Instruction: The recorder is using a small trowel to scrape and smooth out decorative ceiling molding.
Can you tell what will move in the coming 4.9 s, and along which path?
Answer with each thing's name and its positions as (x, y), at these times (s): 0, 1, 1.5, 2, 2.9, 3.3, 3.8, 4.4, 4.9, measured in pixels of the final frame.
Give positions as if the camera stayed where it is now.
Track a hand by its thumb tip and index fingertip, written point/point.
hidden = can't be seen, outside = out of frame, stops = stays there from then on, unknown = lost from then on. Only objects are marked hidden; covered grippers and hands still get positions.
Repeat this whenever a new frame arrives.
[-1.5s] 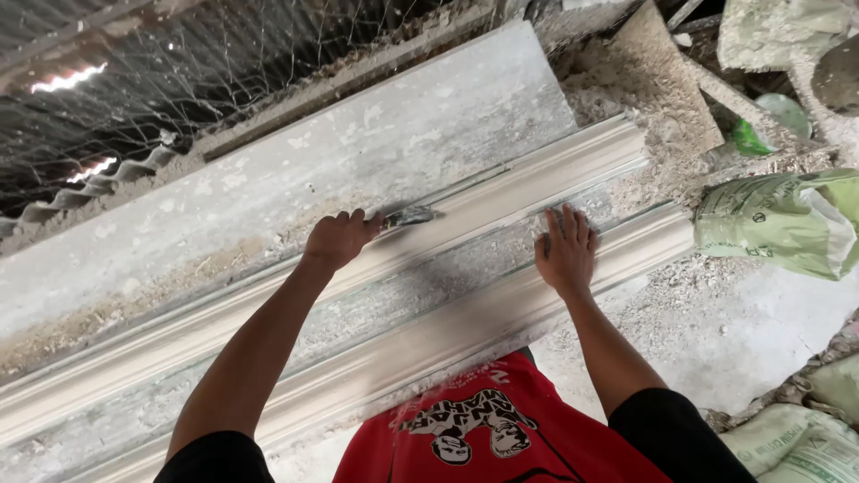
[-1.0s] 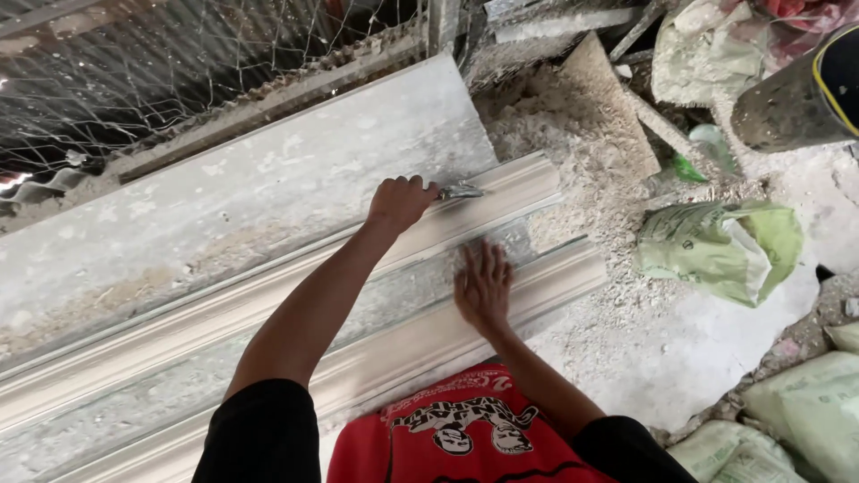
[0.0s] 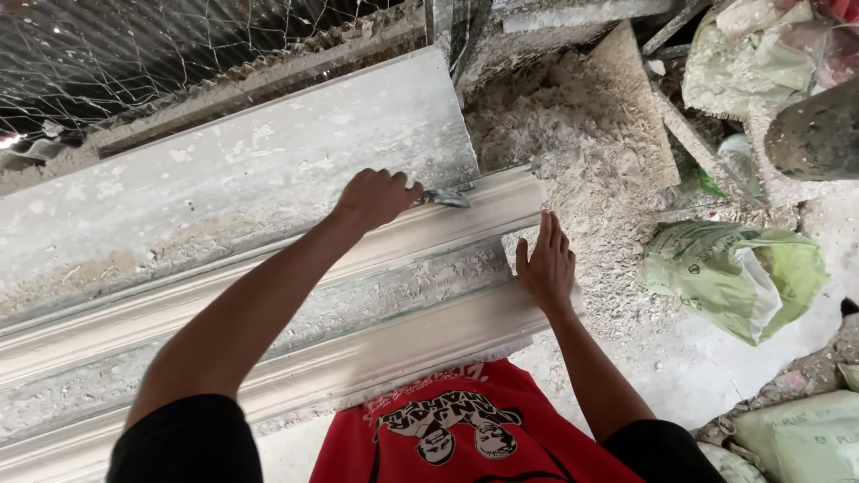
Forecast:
small metal trowel: (436, 197) (460, 190) (473, 188) (470, 187) (494, 180) (493, 179) (490, 181) (498, 177) (492, 133)
left hand: (401, 197)/(413, 185) (427, 192)/(438, 175) (432, 186)/(449, 174) (433, 188)/(449, 176) (463, 181)/(475, 164) (459, 180)/(470, 173) (451, 178)/(470, 168) (466, 170)/(468, 166) (487, 141)/(472, 122)

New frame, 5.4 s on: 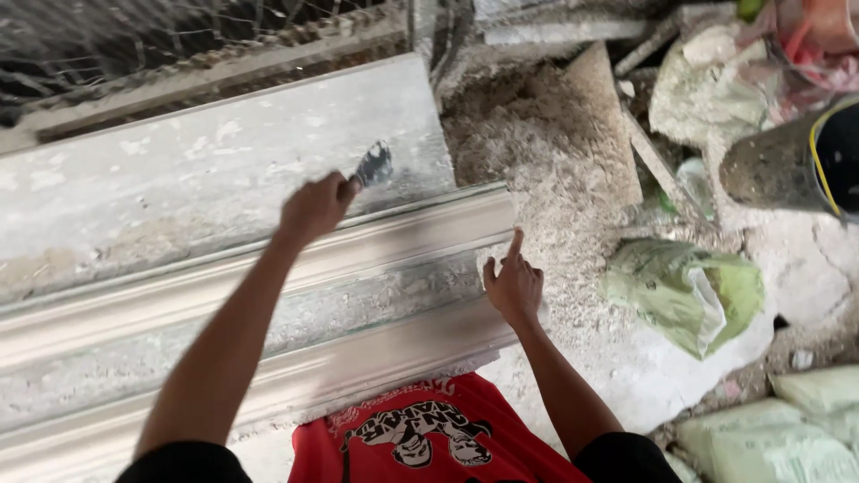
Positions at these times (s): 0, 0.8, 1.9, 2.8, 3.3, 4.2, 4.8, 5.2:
small metal trowel: (366, 172) outside outside outside outside outside outside outside
left hand: (357, 184)/(341, 193) outside outside outside outside outside outside outside
right hand: (490, 261)/(521, 227) (350, 379)/(336, 363) outside outside outside outside outside outside

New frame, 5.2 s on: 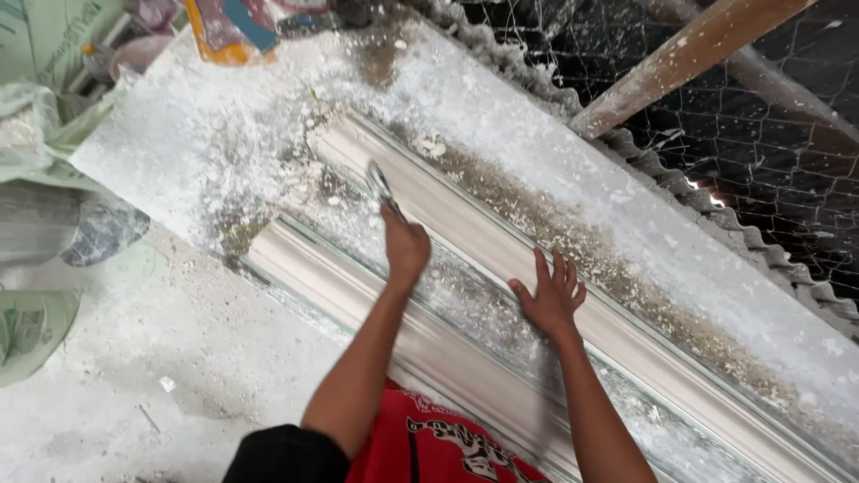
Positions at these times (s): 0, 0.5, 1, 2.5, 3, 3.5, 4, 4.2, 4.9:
small metal trowel: (384, 193) (356, 161) (342, 143) (359, 227) (338, 153) (334, 156) (348, 167) (335, 155) (344, 159)
left hand: (406, 217)/(380, 189) (389, 194)/(362, 170) (378, 183)/(347, 160) (332, 247)/(334, 230) (303, 156)/(326, 151) (294, 162)/(313, 162) (307, 165)/(327, 169) (298, 157)/(317, 161) (315, 164)/(331, 165)
right hand: (511, 280)/(538, 248) (512, 281)/(539, 250) (511, 278)/(539, 246) (505, 286)/(535, 256) (470, 293)/(497, 280) (466, 282)/(499, 276) (463, 280)/(496, 271) stops

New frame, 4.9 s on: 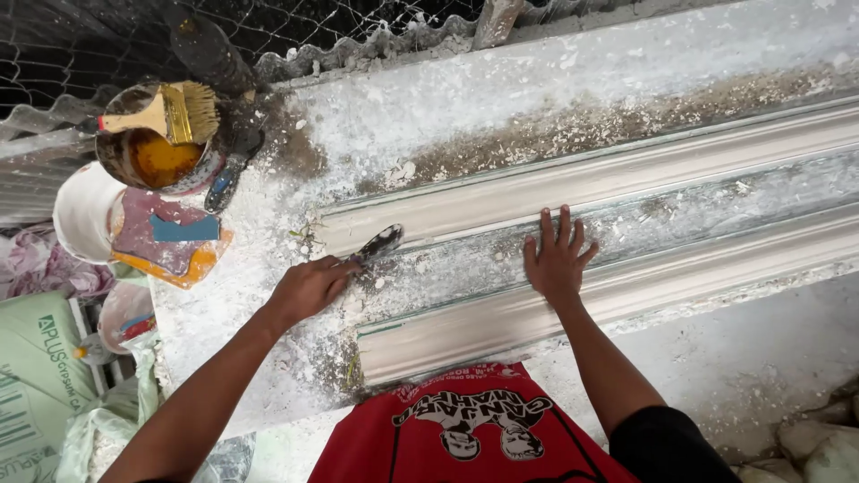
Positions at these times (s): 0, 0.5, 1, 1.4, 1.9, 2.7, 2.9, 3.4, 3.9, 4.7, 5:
small metal trowel: (369, 251) (396, 241) (433, 232) (456, 228) (469, 225) (492, 219) (471, 223) (484, 218) (503, 220) (519, 216) (521, 217)
left hand: (356, 276)/(366, 265) (374, 273)/(388, 261) (412, 261)/(420, 251) (436, 257)/(446, 247) (450, 254)/(459, 241) (472, 249)/(481, 235) (453, 251)/(464, 240) (464, 249)/(474, 238) (482, 247)/(490, 236) (501, 245)/(510, 235) (502, 249)/(509, 237)
right hand: (529, 239)/(546, 210) (528, 238)/(544, 209) (525, 237)/(542, 209) (525, 238)/(541, 209) (525, 236)/(541, 209) (523, 237)/(540, 209) (524, 236)/(540, 208) (519, 240)/(556, 209) (674, 221)/(702, 194) (689, 219)/(715, 194) (689, 220)/(714, 193)

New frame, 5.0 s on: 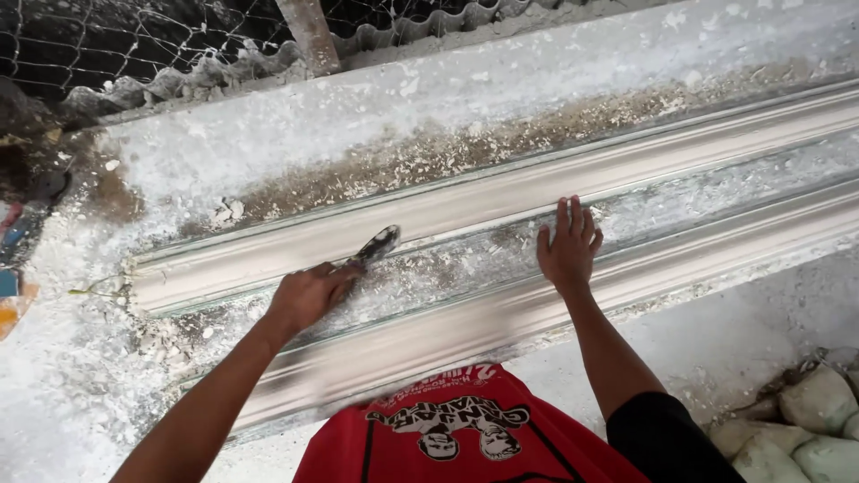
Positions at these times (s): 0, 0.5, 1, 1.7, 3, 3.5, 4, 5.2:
small metal trowel: (369, 251) (388, 250) (413, 240) (439, 235) (492, 217) (499, 216) (527, 230) (570, 215)
left hand: (350, 287)/(360, 272) (376, 280)/(386, 264) (399, 273)/(410, 260) (419, 271)/(428, 256) (476, 248)/(485, 237) (479, 246)/(493, 234) (509, 260)/(519, 248) (552, 246)/(557, 231)
right hand: (544, 229)/(564, 201) (544, 229)/(565, 200) (543, 228)/(563, 199) (544, 228)/(563, 199) (542, 228)/(563, 200) (575, 238)/(605, 202) (691, 203)/(719, 175) (685, 206)/(722, 180)

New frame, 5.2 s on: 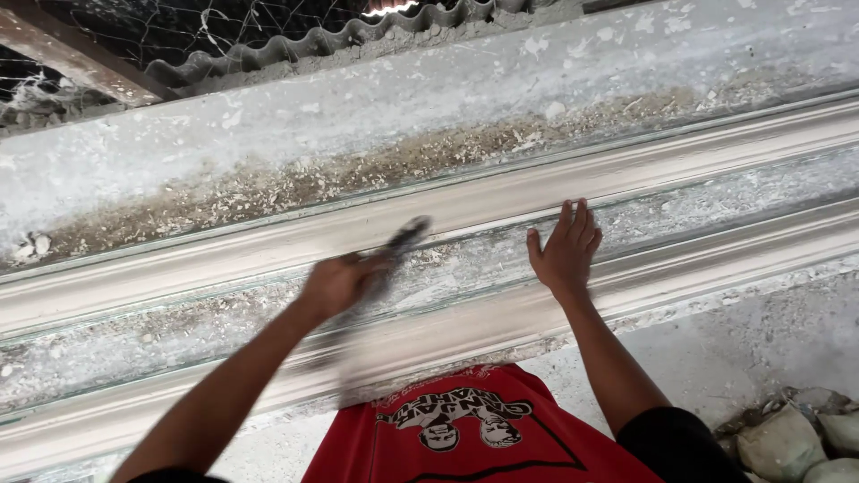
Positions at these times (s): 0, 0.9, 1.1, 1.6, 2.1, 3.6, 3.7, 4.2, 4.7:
small metal trowel: (397, 243) (442, 232) (465, 223) (438, 231) (457, 227) (436, 302) (426, 293) (419, 277) (388, 275)
left hand: (373, 277)/(385, 260) (419, 267)/(431, 250) (446, 259)/(457, 243) (414, 265)/(427, 248) (441, 260)/(449, 242) (415, 336)/(432, 317) (416, 331)/(426, 309) (412, 315)/(420, 292) (402, 316)/(395, 292)
right hand: (534, 231)/(570, 204) (532, 232)/(568, 202) (533, 231)/(565, 201) (535, 230)/(568, 203) (535, 227)/(569, 200) (511, 292)/(524, 265) (505, 301)/(514, 276) (498, 312)/(504, 283) (629, 265)/(623, 250)

